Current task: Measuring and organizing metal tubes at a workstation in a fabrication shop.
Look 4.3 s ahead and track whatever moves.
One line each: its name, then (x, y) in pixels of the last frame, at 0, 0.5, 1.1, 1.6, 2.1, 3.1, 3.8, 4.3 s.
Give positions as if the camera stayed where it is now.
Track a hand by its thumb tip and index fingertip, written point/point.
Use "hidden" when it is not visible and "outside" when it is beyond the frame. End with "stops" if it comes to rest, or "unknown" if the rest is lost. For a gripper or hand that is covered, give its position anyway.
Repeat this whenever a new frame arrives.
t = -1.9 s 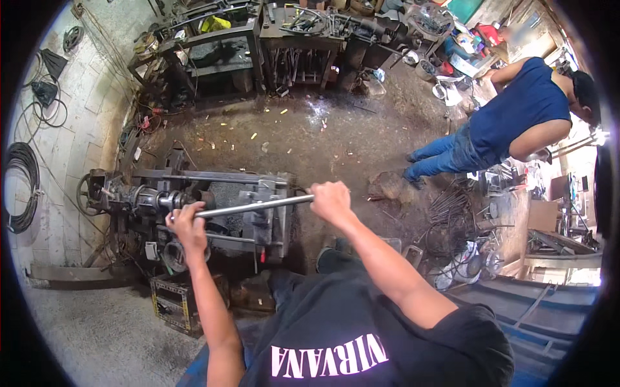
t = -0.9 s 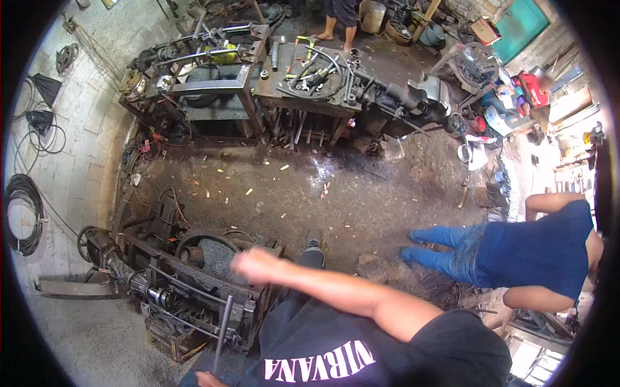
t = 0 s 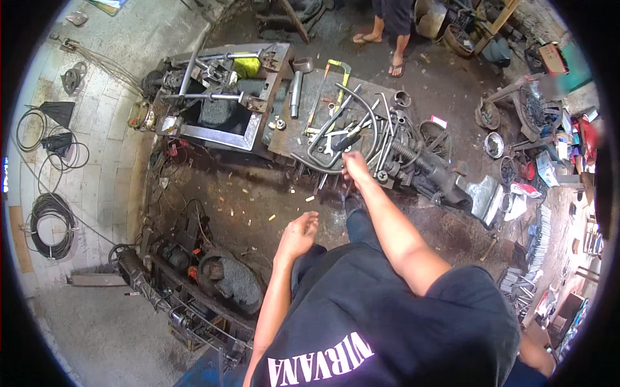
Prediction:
black tape measure with yellow blade: (344, 143) (342, 139) (324, 188) (302, 211) (313, 222) (321, 220) (326, 231) (328, 234)
thin flat metal strip: hidden hidden hidden hidden (346, 166) hidden (327, 172) (329, 158)
left hand: (310, 224)/(311, 215) (301, 209)/(304, 205) (317, 175)/(326, 171) (292, 200)/(305, 203) (310, 211)/(316, 216) (332, 206)/(338, 214) (320, 200)/(333, 211) (325, 203)/(336, 216)
right hand: (341, 154)/(342, 160) (333, 143)/(345, 142) (321, 179)/(319, 181) (355, 150)/(357, 150) (341, 156)/(341, 157) (317, 136)/(318, 142) (322, 182)/(319, 170) (320, 167)/(314, 151)

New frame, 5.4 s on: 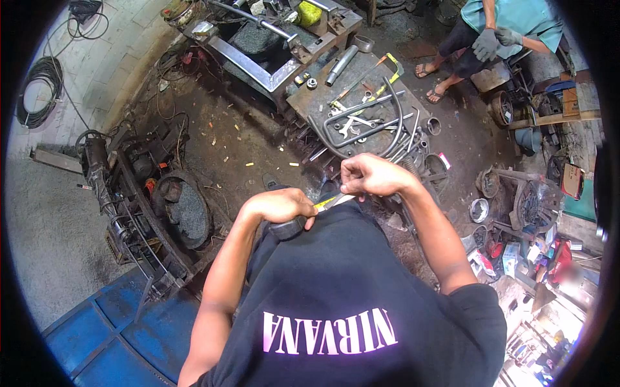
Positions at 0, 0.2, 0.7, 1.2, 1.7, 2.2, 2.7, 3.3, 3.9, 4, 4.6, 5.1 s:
thin flat metal strip: (347, 190) (332, 195) (335, 207) (332, 208) (330, 206) (329, 208) (327, 212) (324, 213) (321, 210) (321, 210) (321, 206) (324, 182)
left hand: (314, 214)/(305, 228) (314, 215)/(306, 228) (315, 219)/(305, 232) (316, 221)/(306, 235) (317, 226)/(306, 238) (315, 226)/(305, 239) (315, 225)/(304, 239) (313, 227)/(301, 239) (303, 225)/(299, 235) (303, 225)/(299, 234) (309, 221)/(302, 229) (308, 217)/(304, 225)
right hand: (344, 191)/(352, 190) (341, 189)/(350, 188) (347, 197)/(349, 199) (347, 204)/(346, 207) (348, 203)/(346, 204) (344, 204)/(343, 204) (344, 208)/(340, 209) (344, 209)/(337, 213) (344, 206)/(336, 211) (344, 206)/(337, 210) (336, 209)/(330, 205) (333, 186)/(326, 176)

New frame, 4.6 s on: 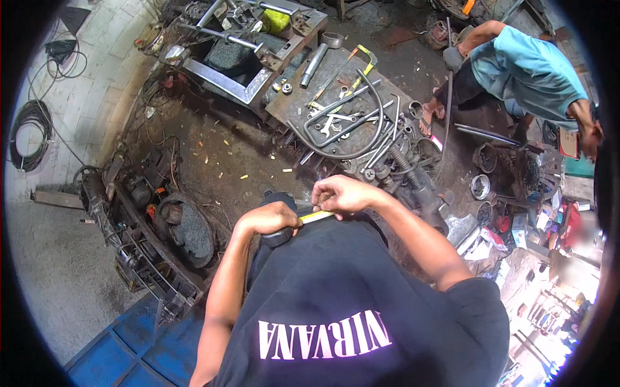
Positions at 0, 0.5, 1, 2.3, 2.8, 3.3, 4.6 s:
black tape measure with yellow blade: (277, 235) (282, 235) (283, 231) (283, 231) (284, 231) (284, 217) (238, 280)
thin flat metal strip: (308, 208) (308, 184) (305, 167) (334, 174) (352, 138) (346, 141) (218, 229)
left hand: (299, 224)/(294, 233) (298, 221)/(296, 229) (298, 217)/(297, 226) (290, 216)/(290, 223) (289, 217)/(291, 224) (292, 204)/(292, 211) (232, 262)/(242, 262)
right hand: (323, 209)/(317, 206) (318, 186)/(310, 178) (315, 168)/(312, 173) (341, 169)/(339, 178) (353, 137)/(350, 137) (349, 141)/(345, 147) (216, 221)/(218, 226)

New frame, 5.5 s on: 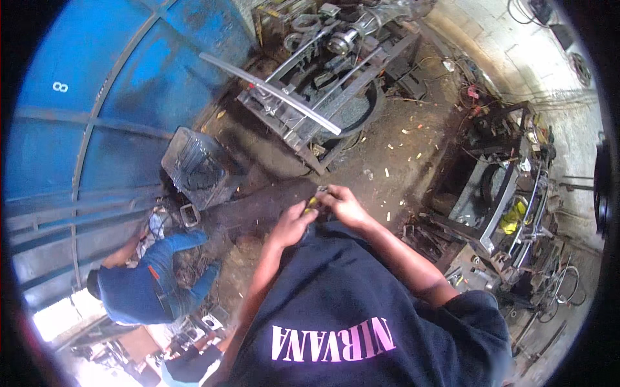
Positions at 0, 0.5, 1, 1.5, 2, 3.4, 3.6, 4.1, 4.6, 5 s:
black tape measure with yellow blade: (308, 213) (251, 211) (219, 179) (316, 206) (339, 217) (250, 176) (243, 152) (220, 137) (211, 107) (209, 97)
thin flat metal strip: (332, 219) (275, 198) (303, 204) (328, 210) hidden hidden hidden hidden hidden hidden
left hand: (315, 213)/(314, 209) (243, 188)/(255, 197) (219, 148)/(223, 168) (318, 179)/(316, 199) (340, 199)/(337, 209) (229, 134)/(232, 121) (214, 112)/(220, 109) (185, 123)/(197, 126) (189, 100)/(196, 104) (192, 94)/(198, 97)
right hand: (319, 195)/(318, 199) (266, 199)/(272, 204) (230, 176)/(235, 177) (323, 209)/(325, 207) (337, 217)/(340, 211) (246, 171)/(246, 174) (237, 145)/(239, 151) (218, 135)/(223, 138) (212, 110)/(218, 116) (209, 98)/(212, 105)

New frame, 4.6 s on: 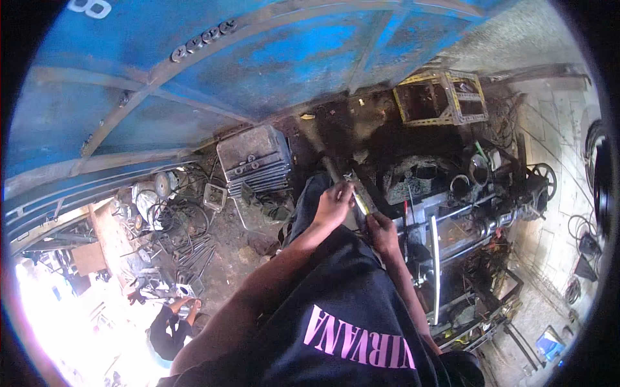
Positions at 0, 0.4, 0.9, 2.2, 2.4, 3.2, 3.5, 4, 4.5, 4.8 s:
black tape measure with yellow blade: (373, 223) (375, 203) (361, 210) (327, 213) (332, 205) (323, 204) (327, 213) (323, 217) (310, 207) (292, 195)
left hand: (349, 183)/(353, 193) (349, 163)/(352, 169) (333, 171)/(340, 179) (312, 187)/(314, 194) (318, 179)/(322, 186) (317, 199)/(323, 197) (320, 211)/(323, 209) (310, 215)/(312, 215) (282, 203)/(284, 202) (271, 195)/(271, 188)
right hand: (368, 219)/(366, 224) (371, 199)/(368, 206) (359, 207)/(358, 214) (324, 211)/(321, 215) (328, 207)/(325, 211) (325, 208)/(322, 207) (330, 212)/(329, 214) (327, 219)/(325, 210) (307, 208)/(310, 207) (293, 193)/(291, 186)

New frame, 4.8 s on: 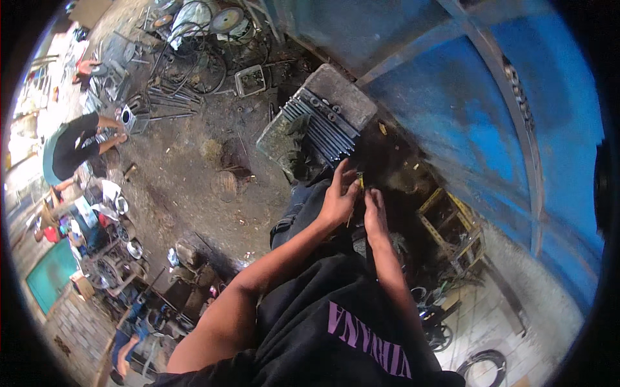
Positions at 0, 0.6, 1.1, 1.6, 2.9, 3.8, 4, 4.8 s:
black tape measure with yellow blade: (362, 198) (362, 174) (390, 167) (361, 126) (270, 127) (273, 129) (272, 134) (340, 221)
short metal rod piece: hidden hidden hidden hidden (284, 76) (262, 88) (260, 92) (329, 193)
left hand: (354, 181)/(355, 174) (356, 164)/(358, 161) (372, 147)/(370, 150) (348, 122)/(352, 118) (264, 132)/(262, 133) (265, 131)/(266, 130) (264, 133)/(265, 132) (333, 217)/(336, 215)
right hand: (363, 196)/(364, 187) (369, 161)/(362, 168) (383, 155)/(382, 156) (356, 116)/(349, 119) (285, 72)/(283, 74) (263, 81)/(262, 81) (263, 82)/(261, 86) (333, 199)/(325, 200)

